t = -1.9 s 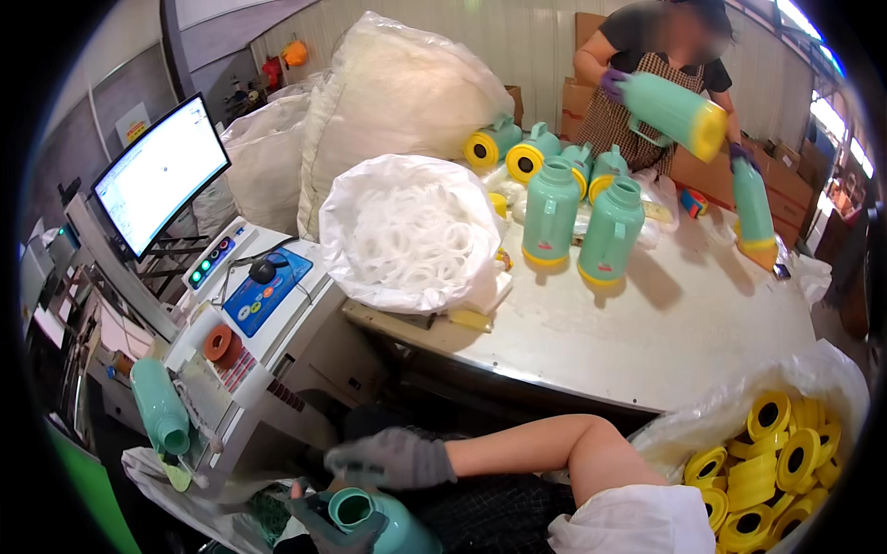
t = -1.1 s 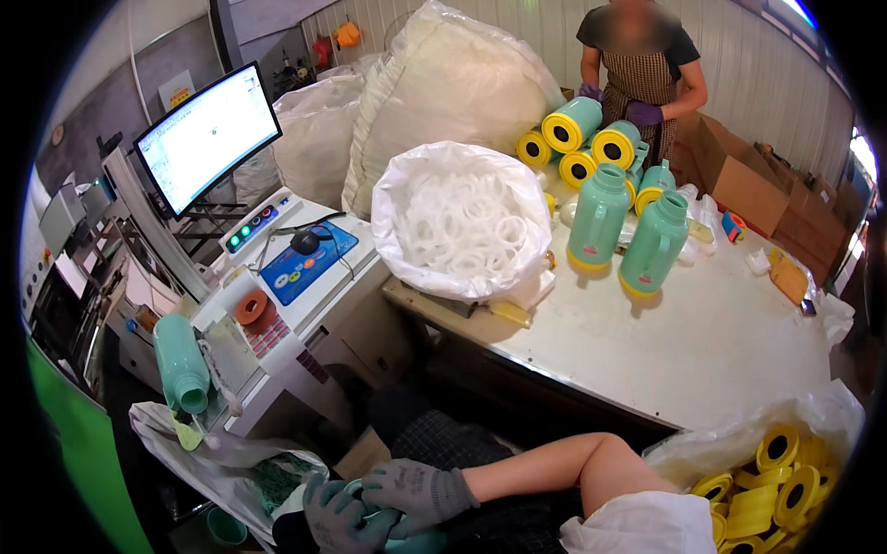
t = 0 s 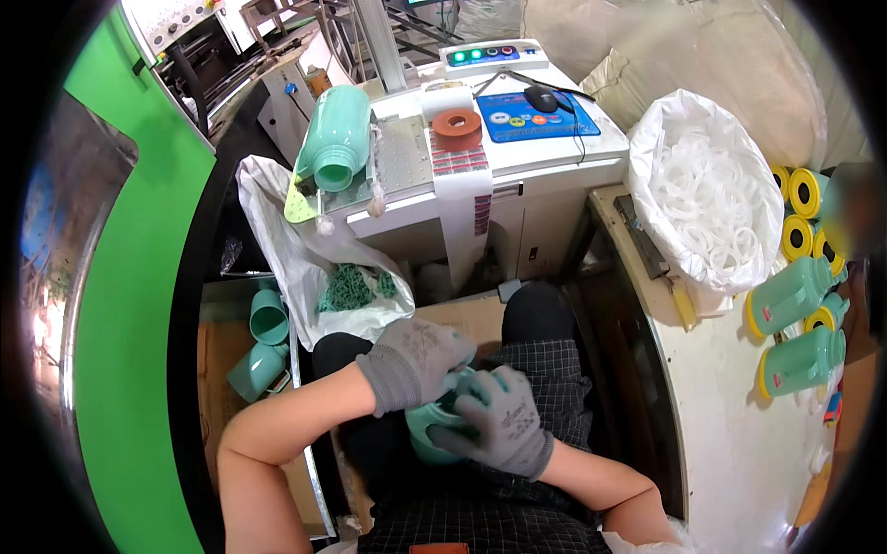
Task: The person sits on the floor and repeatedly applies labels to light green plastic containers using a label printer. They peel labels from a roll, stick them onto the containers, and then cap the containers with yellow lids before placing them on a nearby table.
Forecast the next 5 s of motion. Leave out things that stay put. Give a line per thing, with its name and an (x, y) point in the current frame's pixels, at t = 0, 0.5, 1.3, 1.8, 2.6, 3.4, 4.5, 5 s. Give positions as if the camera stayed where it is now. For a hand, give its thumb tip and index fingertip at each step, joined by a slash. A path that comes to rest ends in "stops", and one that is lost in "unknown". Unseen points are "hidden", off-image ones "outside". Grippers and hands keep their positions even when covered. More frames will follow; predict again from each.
light green plastic jug: (443, 422) (466, 404) (475, 403) (475, 403) (475, 403) (516, 426) (447, 390) (444, 395)
red and white barcode label: hidden hidden hidden hidden (484, 209) (510, 368) (393, 375) (409, 382)
left hand: (461, 383)/(455, 363) (454, 245)/(434, 236) (478, 205)/(473, 188) (476, 204)/(471, 195) (473, 207)/(471, 198) (516, 379)/(515, 369) (385, 380)/(390, 386) (392, 399)/(380, 412)
right hand: (439, 433)/(460, 413) (487, 382)/(511, 332) (487, 218)/(482, 206) (486, 219)/(483, 202) (482, 231)/(480, 205) (561, 413)/(556, 390) (498, 459)/(529, 386) (498, 461)/(525, 391)

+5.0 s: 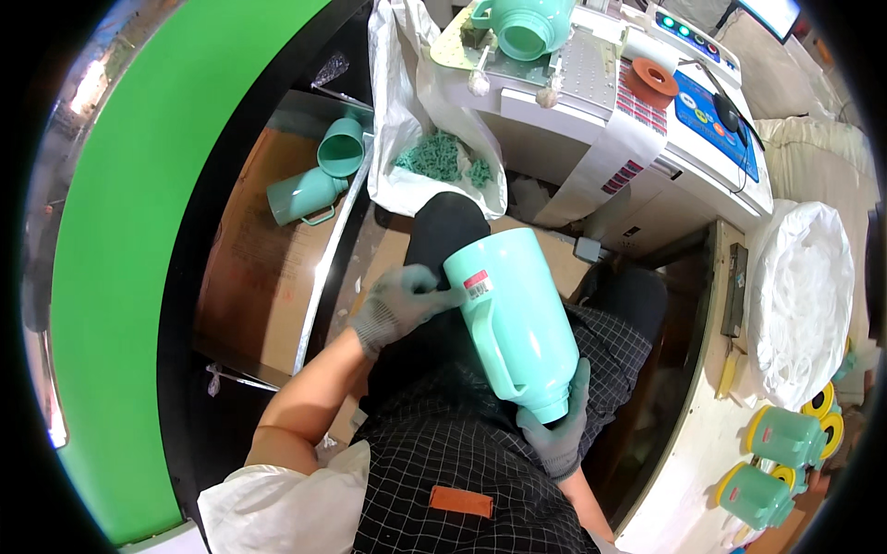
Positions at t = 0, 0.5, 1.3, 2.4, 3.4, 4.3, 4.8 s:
light green plastic jug: (513, 321) (647, 265) (535, 7) (526, 11) stops
light green plastic jug: (528, 25) (529, 5) (471, 319) (526, 333) (509, 322) (589, 373) (595, 371)
yellow round lid: hidden hidden hidden hidden (638, 463) (777, 453) (768, 450)
red and white barcode label: (478, 285) (652, 204) hidden hidden hidden hidden hidden
left hand: (451, 294)/(429, 300) (520, 79)/(530, 37) (485, 315)/(470, 247) (546, 270)/(564, 230) (451, 232)/(470, 221) (453, 283)/(485, 290) (438, 265)/(467, 279)
right hand: (517, 412)/(581, 359) (649, 365)/(692, 332) (502, 57)/(518, 7) (638, 540)/(649, 542) (581, 431)/(604, 418) (609, 425)/(654, 395) (623, 427)/(656, 389)

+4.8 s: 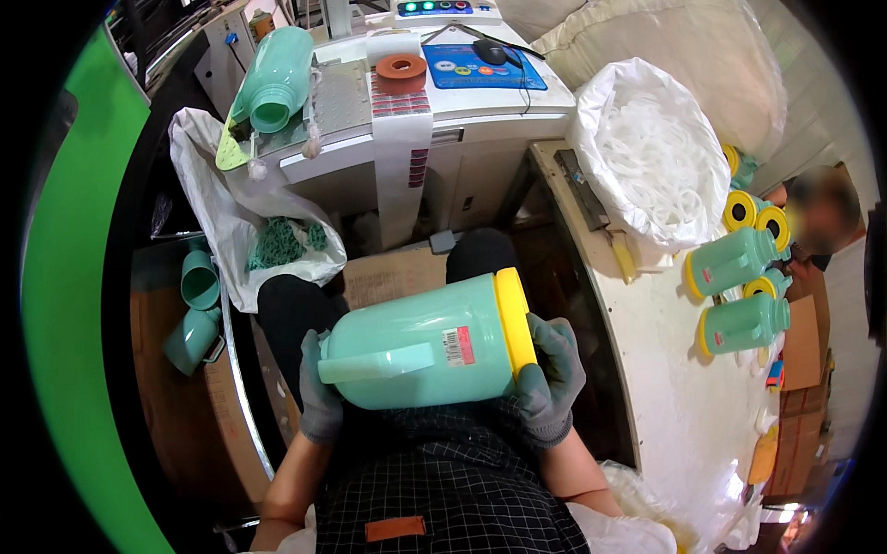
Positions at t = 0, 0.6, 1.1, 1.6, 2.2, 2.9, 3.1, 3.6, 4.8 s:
light green plastic jug: (419, 346) (551, 346) (767, 420) (710, 370) (765, 418) (761, 412) (760, 410) (756, 403) (756, 403)
light green plastic jug: (200, 278) (200, 278) (200, 278) (200, 278) (200, 278) (200, 278) (200, 278) (202, 272) (402, 380)
yellow round lid: (516, 327) (566, 302) (642, 376) (672, 406) (741, 422) (736, 413) (734, 411) (729, 404) (729, 404)
left hand: (305, 335)/(336, 332) (291, 336)/(298, 307) (474, 342)/(463, 259) (513, 360)/(544, 300) (455, 367)/(454, 341) (304, 303)/(281, 288) (247, 303)/(240, 296) (219, 241)/(224, 247) (461, 412)/(457, 325)
right hand: (515, 371)/(527, 322) (526, 322)/(517, 300) (458, 413)/(479, 380) (621, 382)/(636, 379) (729, 416)/(738, 438) (526, 321)/(543, 293) (483, 320)/(495, 287) (469, 320)/(483, 285) (467, 383)/(464, 363)

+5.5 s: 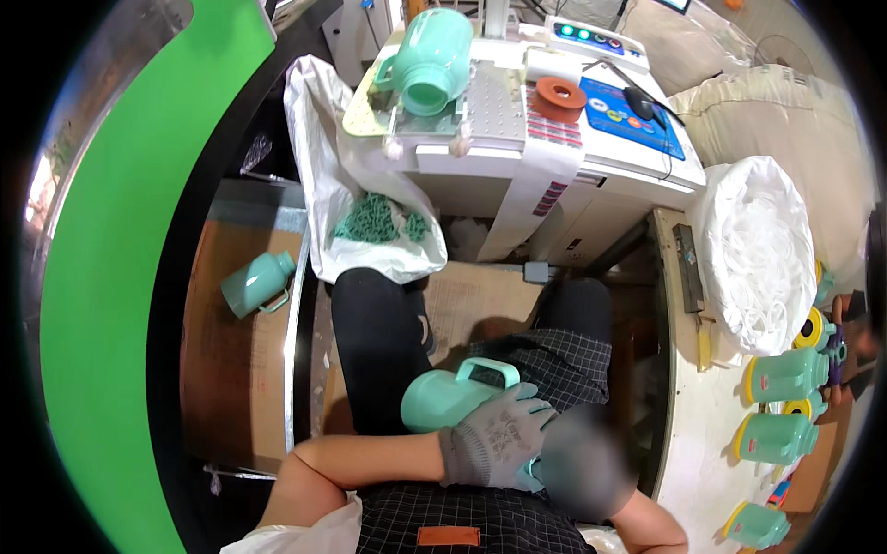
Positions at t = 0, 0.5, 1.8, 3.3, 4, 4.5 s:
light green plastic jug: (460, 406) (442, 404) (463, 400) (488, 394) (482, 396) (478, 405)
left hand: (537, 480)/(575, 413) (527, 455)/(536, 381) (497, 451)/(500, 387) (505, 418)/(505, 387) (506, 381)/(506, 358) (531, 360)/(533, 348)
right hand: (533, 470)/(543, 459) (527, 438)/(535, 420) (570, 324)/(580, 311) (508, 409)/(526, 368) (490, 418)/(512, 394) (521, 406)/(535, 398)

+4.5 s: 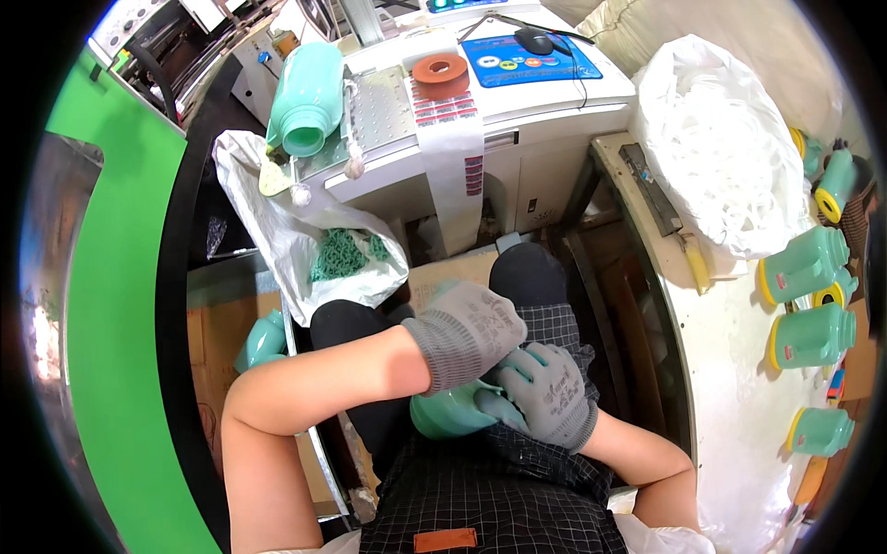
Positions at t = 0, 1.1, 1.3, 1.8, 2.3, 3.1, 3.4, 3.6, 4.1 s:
light green plastic jug: (308, 97) (308, 97) (308, 97) (308, 97) (308, 97) (308, 97) (308, 97) (282, 102) (362, 385)
light green plastic jug: (457, 404) (480, 376) (480, 376) (480, 376) (490, 373) (455, 366) (505, 285) (528, 208) (301, 108)
red and white barcode label: hidden hidden (482, 168) (433, 279) (466, 362) (419, 340) (485, 224) (492, 148) hidden
white paper strip of labels: (453, 158) (464, 147) (465, 140) (454, 159) stops
left hand: (488, 348)/(488, 335) (461, 182)/(446, 156) (463, 176)/(458, 157) (438, 282)/(441, 284) (472, 387)/(471, 374) (369, 370)/(359, 383) (332, 218)/(300, 192) (313, 145)/(313, 110) (405, 385)/(360, 331)
right hand: (489, 398)/(499, 387) (487, 186)/(482, 173) (479, 180)/(473, 167) (545, 222)/(536, 210) (555, 437)/(570, 374) (510, 443)/(545, 364) (582, 370)/(606, 293) (585, 309)/(633, 235) (328, 163)/(307, 103)

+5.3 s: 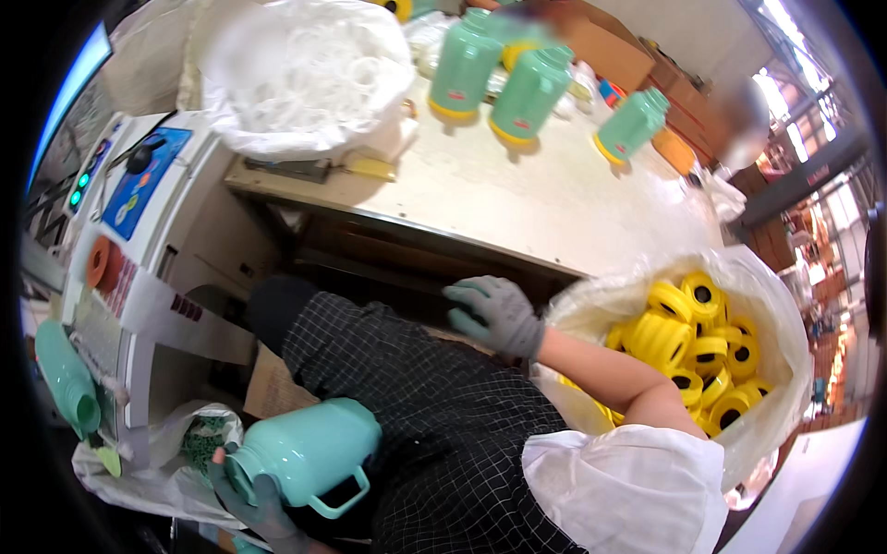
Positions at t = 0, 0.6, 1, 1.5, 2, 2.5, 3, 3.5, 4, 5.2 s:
light green plastic jug: (305, 454) (309, 454) (272, 474) (288, 420) (246, 448) (228, 455) (249, 392) (607, 148) hidden (603, 176)
light green plastic jug: outside outside outside outside outside outside outside outside outside (345, 478)
yellow round lid: hidden (599, 252) (345, 312) (302, 285) (292, 343) (278, 316) (306, 301) (575, 187) hidden (556, 228)
red and white barcode label: hidden hidden (315, 452) (306, 395) (268, 395) (280, 378) hidden hidden hidden hidden
left hand: (259, 480)/(216, 449) (269, 463)/(222, 430) (242, 526)/(212, 507) (261, 481)/(261, 463) (253, 494)/(260, 468) (232, 515)/(230, 497) (250, 457)/(166, 428) (323, 432)/(298, 406) (251, 522)/(241, 534) (381, 482)/(276, 446)
right hand: (461, 312)/(456, 285) (586, 258)/(588, 236) (360, 300)/(357, 273) (315, 322)/(293, 268) (313, 390)/(279, 334) (298, 335)/(284, 315) (376, 388)/(357, 371) (585, 156)/(592, 160) (372, 282)/(359, 259) (352, 481)/(284, 432)

